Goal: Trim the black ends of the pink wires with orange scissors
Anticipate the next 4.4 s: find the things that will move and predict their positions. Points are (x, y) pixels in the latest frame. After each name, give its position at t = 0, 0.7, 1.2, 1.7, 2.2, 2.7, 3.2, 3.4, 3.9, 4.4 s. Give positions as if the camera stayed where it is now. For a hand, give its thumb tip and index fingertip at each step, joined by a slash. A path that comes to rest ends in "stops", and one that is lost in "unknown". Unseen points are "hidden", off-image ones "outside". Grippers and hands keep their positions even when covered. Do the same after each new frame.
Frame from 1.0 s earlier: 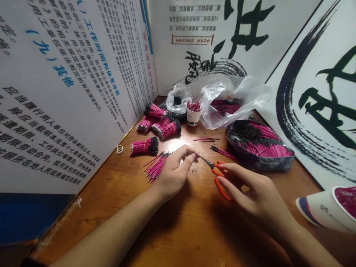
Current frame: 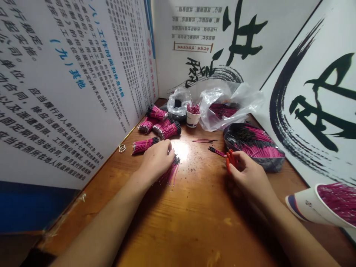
orange-handled scissors: (230, 159) (224, 160) (218, 169) (214, 167) stops
small bunch of black-tipped pink wires: hidden hidden (208, 171) (187, 157) (188, 156) stops
left hand: (171, 150)/(170, 154) (195, 171)/(199, 172) (206, 168)/(199, 172) (198, 159)/(195, 159) (196, 156)/(197, 157) stops
right hand: (227, 163)/(227, 160) (227, 167)/(225, 163) (214, 173)/(215, 174) (214, 174)/(214, 170) (214, 175)/(212, 168) stops

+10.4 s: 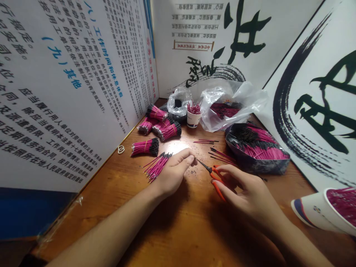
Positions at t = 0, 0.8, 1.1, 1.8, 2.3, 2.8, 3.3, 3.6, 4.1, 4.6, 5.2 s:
orange-handled scissors: (214, 174) (215, 174) (214, 173) (216, 171) (220, 169) (218, 171) stops
left hand: (195, 156)/(195, 166) (196, 157)/(196, 167) (196, 157)/(196, 166) (196, 157)/(196, 167) (193, 154)/(197, 163) (197, 157)/(199, 166) (199, 159)/(198, 160) stops

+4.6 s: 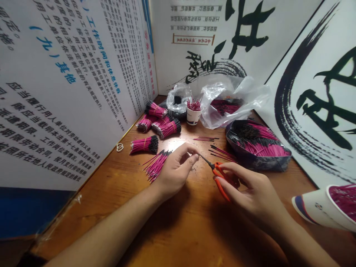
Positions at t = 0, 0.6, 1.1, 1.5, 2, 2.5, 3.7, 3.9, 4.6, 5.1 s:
orange-handled scissors: (217, 171) (217, 170) (225, 161) (229, 159) (226, 160) (216, 170) (215, 168) stops
small bunch of black-tipped pink wires: (190, 154) (189, 154) (186, 149) (172, 171) hidden hidden hidden hidden hidden hidden
small bunch of black-tipped pink wires: hidden hidden hidden hidden hidden (206, 165) (191, 157) (191, 156) (194, 148) (194, 150)
left hand: (198, 155)/(199, 158) (199, 155)/(198, 157) (193, 150)/(190, 155) (170, 149)/(169, 152) (193, 158)/(191, 161) (202, 157)/(206, 165) (194, 155)/(196, 158) (199, 155)/(200, 158) (197, 149)/(197, 151) (199, 151)/(199, 152)
right hand: (218, 178)/(215, 173) (217, 178)/(216, 175) (223, 168)/(223, 165) (231, 165)/(231, 160) (225, 166)/(224, 162) (215, 176)/(212, 169) (215, 174)/(214, 170) (216, 172)/(215, 166) (220, 171)/(220, 163) (217, 173)/(217, 165)

